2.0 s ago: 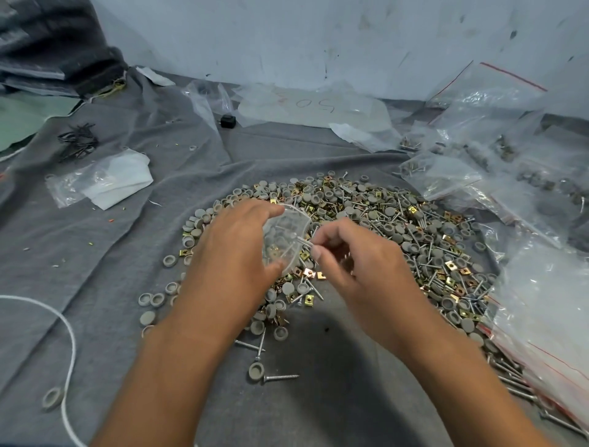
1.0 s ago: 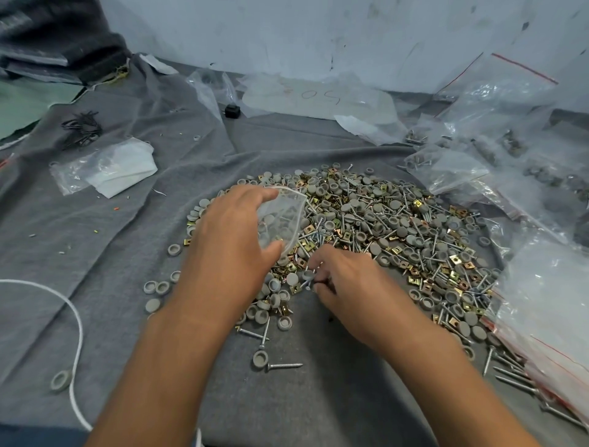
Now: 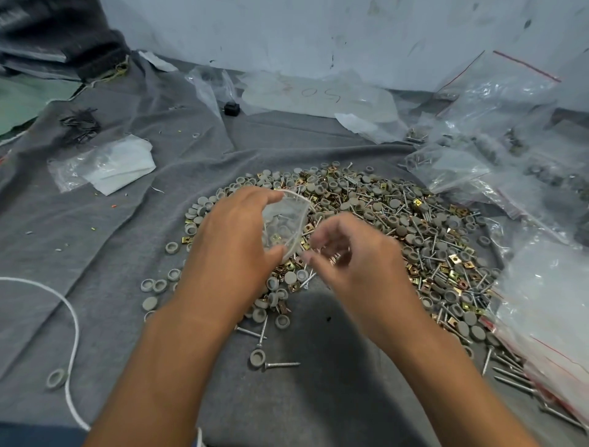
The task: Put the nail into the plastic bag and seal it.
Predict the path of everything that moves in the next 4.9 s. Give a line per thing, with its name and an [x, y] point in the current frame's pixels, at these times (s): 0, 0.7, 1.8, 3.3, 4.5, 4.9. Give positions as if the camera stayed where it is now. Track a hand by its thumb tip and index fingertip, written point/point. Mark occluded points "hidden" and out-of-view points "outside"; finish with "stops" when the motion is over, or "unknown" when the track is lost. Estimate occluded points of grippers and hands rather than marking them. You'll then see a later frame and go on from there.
clear zip bag with red strip: [283, 223] [285, 227] [279, 220] [269, 213] stops
left hand: [288, 247]/[282, 188] [292, 250]/[285, 190] [285, 242]/[276, 186] [277, 243]/[270, 183] [279, 240]/[272, 181] [279, 238]/[270, 179]
right hand: [299, 256]/[309, 247] [300, 226]/[301, 215] [305, 228]/[305, 218] [331, 188]/[332, 175] [284, 262]/[285, 250] [272, 289]/[274, 287]

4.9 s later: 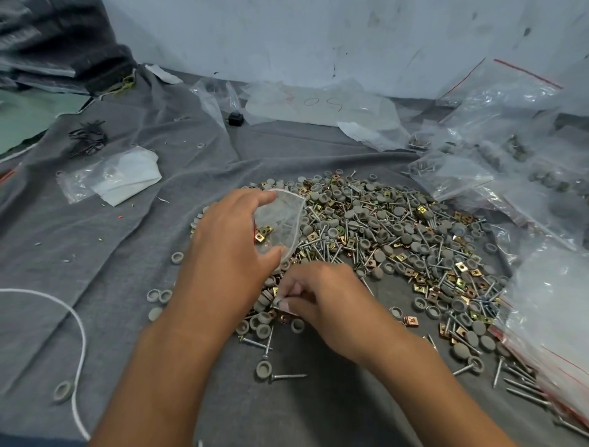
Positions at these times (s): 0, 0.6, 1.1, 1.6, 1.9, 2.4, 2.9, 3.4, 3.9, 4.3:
clear zip bag with red strip: [278, 224] [283, 228] [284, 227] [287, 229] [287, 231] [291, 228] [289, 227] [289, 228] [297, 231] [353, 218]
grey plastic cap: [307, 308] [307, 308] [305, 309] [327, 205] hidden hidden hidden hidden hidden hidden
left hand: [284, 248]/[275, 189] [292, 253]/[286, 195] [287, 251]/[282, 193] [293, 255]/[285, 194] [298, 254]/[290, 194] [294, 253]/[288, 192] [292, 250]/[285, 192] [296, 251]/[288, 192] [299, 247]/[299, 195] [345, 228]/[339, 184]
right hand: [278, 299]/[279, 297] [309, 212]/[318, 202] [299, 314]/[298, 302] [323, 213]/[329, 208] [305, 231]/[308, 215] [292, 329]/[291, 306] [291, 298]/[281, 293] [306, 267]/[303, 262] [319, 229]/[305, 209] [399, 193]/[392, 184]

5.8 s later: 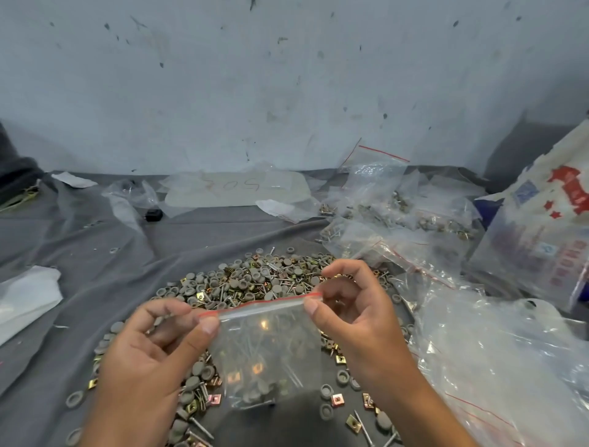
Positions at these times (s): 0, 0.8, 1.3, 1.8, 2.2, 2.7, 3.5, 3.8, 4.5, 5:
clear zip bag with red strip: [267, 352] [266, 356] [272, 358] [271, 366] [272, 367] [268, 376] [361, 234] stops
clear zip bag with red strip: hidden hidden hidden hidden hidden hidden hidden hidden [463, 344] [236, 321]
left hand: [216, 335]/[191, 319] [233, 326]/[213, 302] [251, 335]/[222, 296] [262, 337]/[228, 301] [248, 337]/[240, 296] [236, 340]/[248, 299] [205, 319]/[208, 277] [228, 326]/[227, 286] [260, 327]/[259, 298] [197, 303]/[205, 300]
right hand: [307, 306]/[320, 277] [285, 322]/[278, 315] [289, 322]/[288, 322] [267, 336]/[287, 307] [277, 338]/[287, 293] [296, 336]/[279, 296] [401, 245]/[401, 245] [471, 386]/[478, 353] [473, 327]/[478, 304] [297, 314]/[284, 307]

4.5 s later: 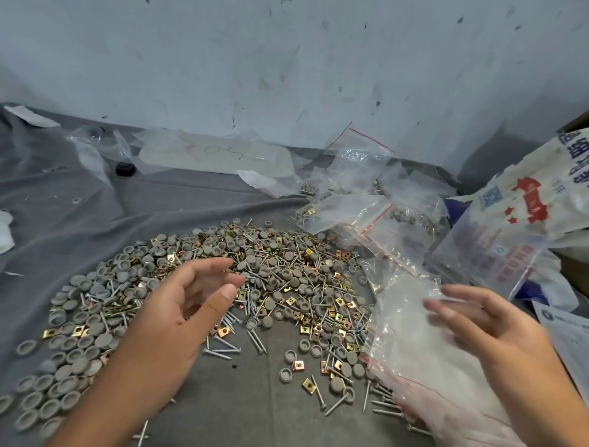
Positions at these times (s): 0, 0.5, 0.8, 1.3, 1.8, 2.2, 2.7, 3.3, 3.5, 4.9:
clear zip bag with red strip: [419, 323] [209, 283] [200, 295] [218, 289] [231, 286] [197, 300] [201, 289] [214, 301] [211, 301] [205, 305]
left hand: [234, 290]/[236, 263] [171, 262]/[179, 259] [167, 252]/[128, 247] [228, 317]/[228, 319] [223, 300]/[217, 304] [164, 291]/[189, 290] [203, 307]/[209, 275] [231, 330]/[230, 286] [225, 323]/[217, 280] [220, 324]/[214, 278]
right hand: [430, 309]/[437, 290] [271, 282]/[258, 276] [251, 296]/[257, 271] [245, 282]/[261, 265] [231, 300]/[246, 273] [230, 327]/[233, 321] [250, 347]/[240, 329] [227, 313]/[222, 299] [248, 304]/[250, 294] [227, 370]/[235, 356]

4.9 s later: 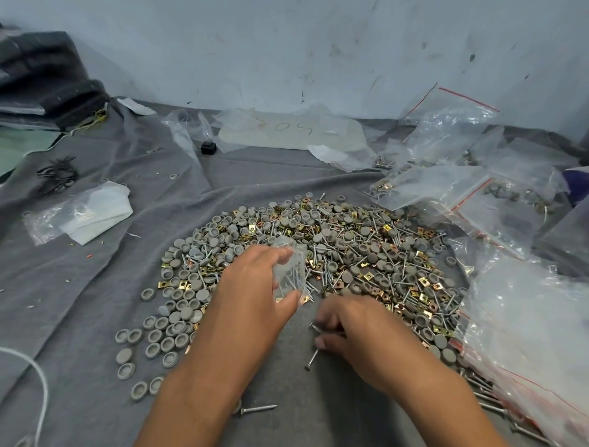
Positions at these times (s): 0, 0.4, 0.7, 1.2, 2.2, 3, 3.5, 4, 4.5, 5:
clear zip bag with red strip: [290, 270] [289, 269] [292, 274] [285, 266] [265, 254] [289, 268] [289, 264] [235, 242] [285, 274] [292, 279]
silver nail: [317, 329] [312, 290] [308, 255] hidden hidden hidden hidden hidden hidden hidden
silver nail: [313, 358] [313, 358] [313, 358] [313, 358] hidden [291, 267] hidden hidden hidden hidden
left hand: [304, 289]/[298, 246] [302, 292]/[295, 249] [311, 292]/[303, 249] [298, 282]/[289, 240] [281, 269]/[271, 225] [303, 287]/[299, 239] [307, 279]/[299, 232] [245, 248]/[238, 215] [303, 290]/[299, 243] [307, 295]/[308, 251]
right hand: [309, 334]/[317, 322] [318, 293]/[312, 293] [303, 262]/[297, 253] [315, 308]/[308, 293] [287, 292]/[293, 292] [299, 272]/[304, 268] [312, 260]/[316, 254] [331, 293]/[337, 279] [359, 276]/[364, 281] [352, 264]/[348, 266]

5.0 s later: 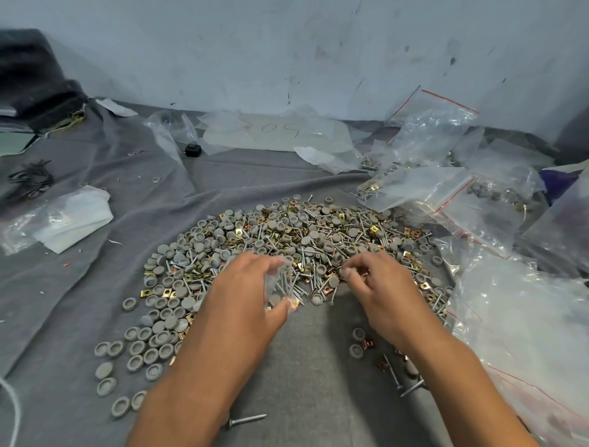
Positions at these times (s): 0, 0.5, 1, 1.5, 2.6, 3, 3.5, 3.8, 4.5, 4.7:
clear zip bag with red strip: [280, 284] [281, 287] [281, 282] [283, 283] [281, 280] [279, 286] [274, 276] [273, 277] [269, 275] [267, 275]
grey plastic cap: hidden hidden [329, 285] [311, 268] hidden hidden hidden hidden hidden hidden
left hand: [296, 300]/[296, 255] [294, 300]/[293, 256] [298, 298]/[294, 249] [296, 298]/[292, 251] [299, 298]/[293, 248] [290, 298]/[294, 264] [287, 289]/[282, 243] [286, 288]/[281, 243] [285, 288]/[279, 242] [280, 287]/[277, 242]
right hand: [340, 266]/[337, 268] [290, 284]/[290, 271] [326, 281]/[327, 270] [316, 269]/[315, 273] [333, 308]/[337, 307] [287, 295]/[279, 278] [324, 295]/[318, 285] [314, 298]/[319, 291] [317, 277]/[314, 273] [289, 297]/[283, 291]

